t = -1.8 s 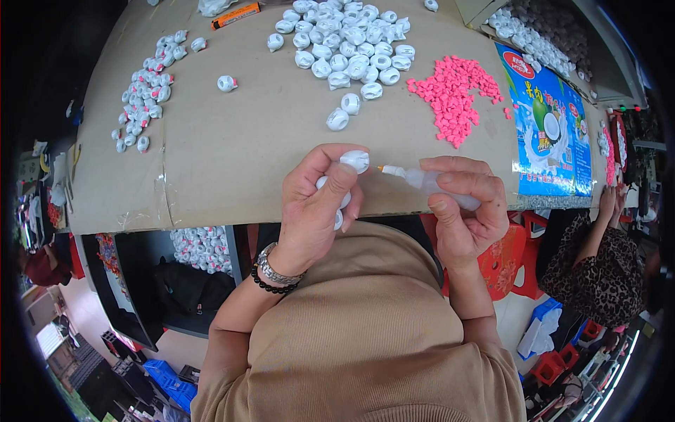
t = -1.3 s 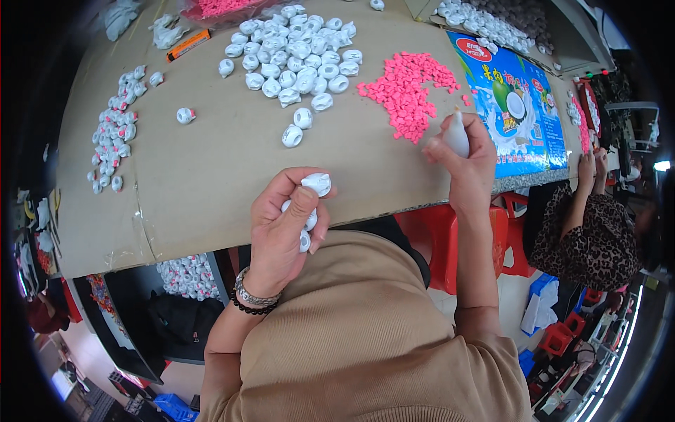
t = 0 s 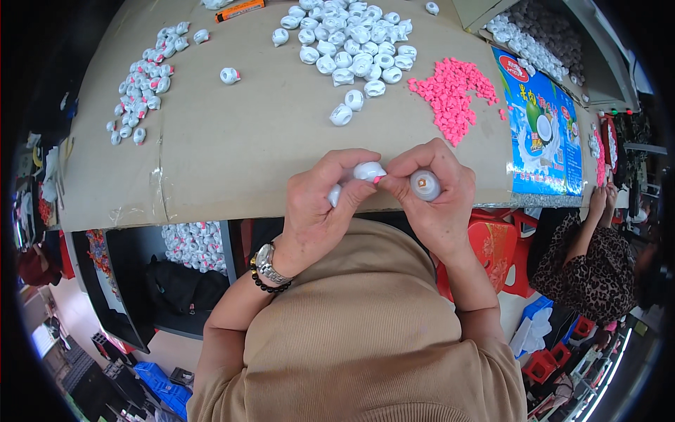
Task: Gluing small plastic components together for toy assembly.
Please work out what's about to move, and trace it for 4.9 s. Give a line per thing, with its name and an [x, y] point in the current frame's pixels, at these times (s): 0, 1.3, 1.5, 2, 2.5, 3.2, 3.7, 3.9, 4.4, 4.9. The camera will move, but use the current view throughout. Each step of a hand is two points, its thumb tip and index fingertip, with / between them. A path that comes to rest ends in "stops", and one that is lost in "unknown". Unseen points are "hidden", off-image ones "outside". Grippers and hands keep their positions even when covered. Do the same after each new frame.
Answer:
translucent glue bottle with needle tip: [425, 185] [441, 149] [445, 152] [463, 158] [451, 179] [442, 181] [444, 179] [441, 179] [490, 133] [453, 127]
white plastic toy body: [368, 171] [225, 90] stops
white plastic toy body: hidden [320, 146] [336, 152] [350, 153] [363, 161] [364, 165] [360, 163] [359, 163] [351, 160] [362, 166]
white plastic toy body: hidden [334, 161] [336, 175] [348, 182] [348, 187] hidden hidden hidden [339, 188] hidden
white plastic toy body: hidden [313, 182] [321, 192] [331, 203] [337, 209] hidden hidden hidden [332, 209] [334, 216]
small pink plastic piece: [377, 179] [230, 97] stops
left hand: [368, 183]/[368, 159] [298, 119]/[337, 128] [309, 129]/[351, 137] [336, 144]/[369, 148] [352, 152]/[371, 151] [359, 162]/[371, 156] [355, 162]/[364, 157] [352, 159]/[362, 155] [335, 154]/[356, 156] [351, 164]/[363, 157]
right hand: [389, 178]/[398, 171] [429, 156]/[437, 121] [431, 161]/[444, 125] [455, 167]/[476, 147] [451, 190]/[469, 170] [436, 189]/[454, 174] [436, 188]/[457, 175] [433, 188]/[455, 175] [469, 136]/[492, 113] [439, 131]/[449, 123]

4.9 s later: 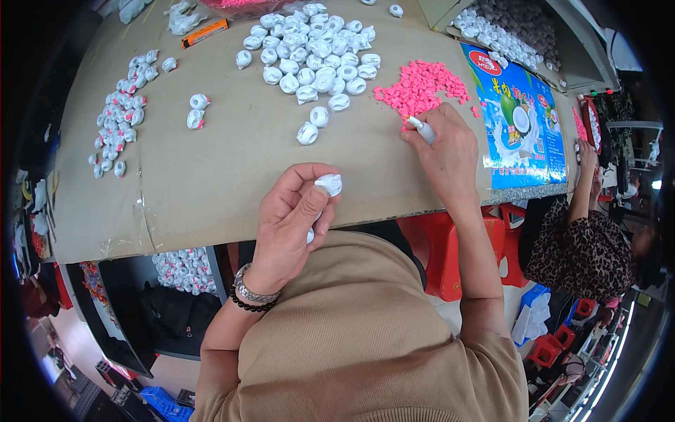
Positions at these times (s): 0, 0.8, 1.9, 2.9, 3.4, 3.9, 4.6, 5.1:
translucent glue bottle with needle tip: [424, 131] [402, 182] [403, 169] [400, 152] [412, 156] [421, 185] [397, 185] [397, 185]
white plastic toy body: [329, 185] [332, 178] [313, 179] [179, 121] stops
white plastic toy body: hidden hidden hidden [293, 173] [308, 170] [323, 172] [325, 176] [320, 175]
white plastic toy body: [309, 235] hidden hidden [271, 210] [290, 216] [305, 218] stops
left hand: [319, 183]/[333, 173] [333, 188]/[333, 167] [311, 179]/[312, 169] [270, 161]/[301, 152] [296, 165]/[316, 146] [313, 177]/[327, 152] [318, 179]/[330, 158] [314, 180]/[321, 157]
right hand: [411, 136]/[420, 127] [366, 179]/[368, 169] [354, 178]/[373, 164] [387, 162]/[394, 128] [404, 166]/[423, 141] [417, 196]/[434, 172] [393, 194]/[406, 177] [393, 193]/[407, 179]

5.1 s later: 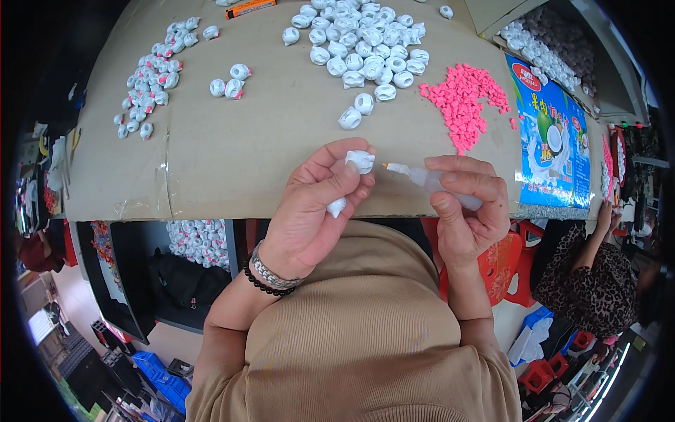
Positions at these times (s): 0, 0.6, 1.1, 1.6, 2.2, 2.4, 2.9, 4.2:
translucent glue bottle with needle tip: [439, 183] [498, 130] [466, 138] [458, 145] [441, 132] [466, 119] [440, 146] [425, 176]
small pink plastic piece: hidden hidden hidden hidden hidden hidden [394, 142] [375, 170]
left hand: [354, 166]/[363, 144] [347, 169]/[358, 147] [348, 173]/[361, 154] [351, 174]/[364, 154] [344, 169]/[358, 151] [342, 168]/[355, 149] [355, 147]/[372, 128] [362, 174]/[364, 148]
right hand: [434, 190]/[449, 178] [475, 136]/[495, 123] [454, 137]/[459, 127] [440, 149]/[439, 136] [433, 128]/[437, 123] [433, 117]/[437, 115] [401, 140]/[400, 131] [376, 171]/[389, 163]

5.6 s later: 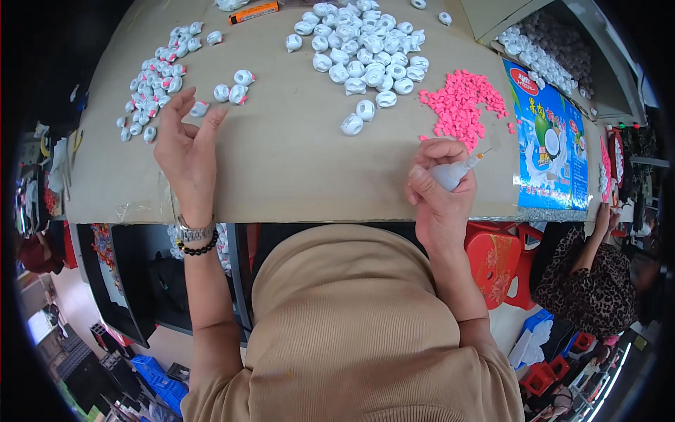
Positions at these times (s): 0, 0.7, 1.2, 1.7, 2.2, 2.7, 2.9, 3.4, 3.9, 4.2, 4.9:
translucent glue bottle with needle tip: [450, 174] [451, 164] [461, 186] [437, 197] [436, 196] [436, 197] [436, 197] [487, 140] [445, 140] [440, 139] [436, 147]
white plastic toy body: hidden [344, 161] [358, 167] [362, 172] [364, 176] [361, 172] [360, 171] [350, 167] [346, 171] [351, 173] [329, 162]
small pink plastic piece: [423, 138] [423, 138] [423, 138] [423, 138] [423, 138] [423, 138] [423, 138] [423, 138] [424, 140] [420, 142] [408, 148]
left hand: [214, 106]/[201, 98] [335, 159]/[355, 134] [350, 169]/[366, 143] [359, 176]/[370, 152] [362, 179]/[372, 156] [357, 180]/[365, 155] [358, 178]/[364, 154] [345, 171]/[355, 150] [339, 173]/[350, 153] [343, 176]/[353, 155] [319, 164]/[329, 145]
right hand: [414, 174]/[434, 150] [437, 174]/[456, 136] [460, 197]/[474, 176] [432, 209]/[448, 193] [429, 208]/[445, 192] [426, 206]/[443, 193] [427, 205]/[446, 193] [461, 144]/[479, 131] [429, 145]/[437, 134] [428, 143]/[435, 133] [419, 153]/[419, 138]

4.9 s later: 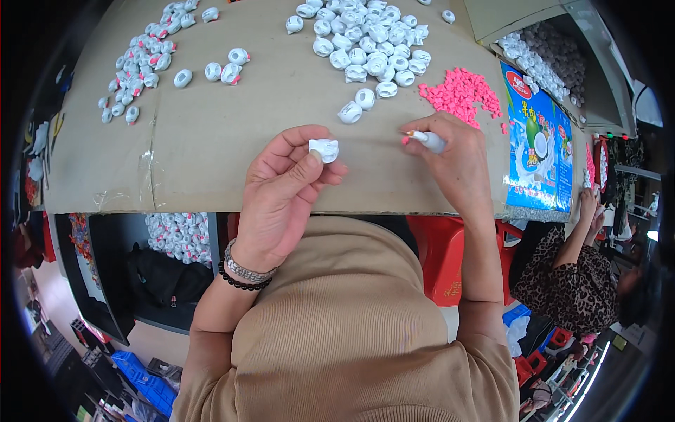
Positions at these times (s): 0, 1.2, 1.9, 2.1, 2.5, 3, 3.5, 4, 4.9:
translucent glue bottle with needle tip: [431, 141] [415, 175] [431, 165] [458, 160] [458, 147] [463, 156] [435, 110] [384, 122] [373, 124]
white plastic toy body: [324, 150] [357, 172] [296, 144] [251, 117] [191, 83] stops
small pink plastic piece: [405, 140] [368, 176] hidden hidden hidden hidden hidden hidden hidden
crumpled white tissue: hidden hidden outside outside outside outside outside [347, 61] [358, 74]
left hand: [315, 151]/[326, 131] [352, 181]/[356, 154] [307, 150]/[303, 134] [254, 122]/[252, 100] outside outside outside [316, 54]/[351, 43] [340, 51]/[356, 52]
right hand: [413, 146]/[415, 131] [367, 177]/[386, 167] [385, 168]/[411, 152] [410, 160]/[435, 144] [414, 147]/[438, 127] [424, 152]/[443, 135] [415, 123]/[420, 88] [366, 133]/[363, 96] [361, 138]/[365, 103]

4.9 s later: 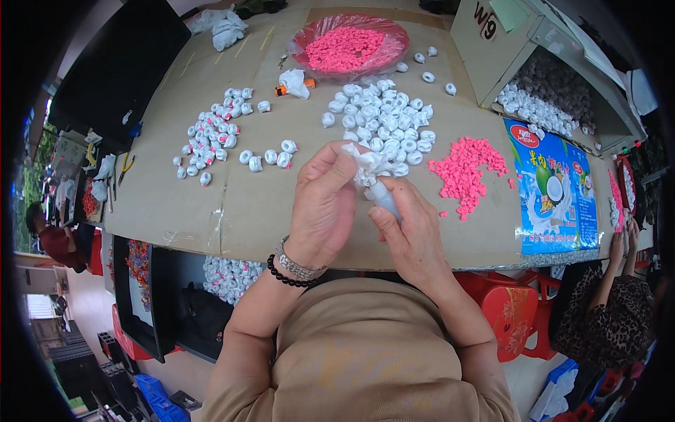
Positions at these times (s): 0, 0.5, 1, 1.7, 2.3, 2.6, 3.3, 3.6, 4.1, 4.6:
translucent glue bottle with needle tip: [384, 199] [396, 205] [404, 199] [443, 200] [478, 210] [470, 211] [446, 214] [453, 225] [437, 232] [434, 232]
white plastic toy body: [372, 191] [372, 191] [372, 191] [372, 191] [372, 191] [372, 191] [379, 205] [373, 213] [376, 218] [378, 220]
crumpled white tissue: [366, 166] [301, 104] [247, 50] [261, 41] [261, 41] [261, 41] hidden hidden hidden hidden
left hand: [350, 152]/[362, 151] [279, 94]/[291, 94] [236, 34]/[239, 44] [289, 130]/[285, 104] [232, 116]/[228, 104] [293, 144]/[277, 133] [371, 198]/[386, 196] [365, 208]/[384, 205] [367, 213]/[388, 211] [369, 215]/[389, 211]
right hand: [375, 210]/[377, 185] [387, 219]/[391, 193] [394, 210]/[397, 189] [436, 203]/[431, 186] [469, 210]/[467, 195] [461, 210]/[459, 194] [436, 222]/[444, 197] [442, 232]/[460, 214] [431, 238]/[443, 224] [426, 238]/[438, 225]

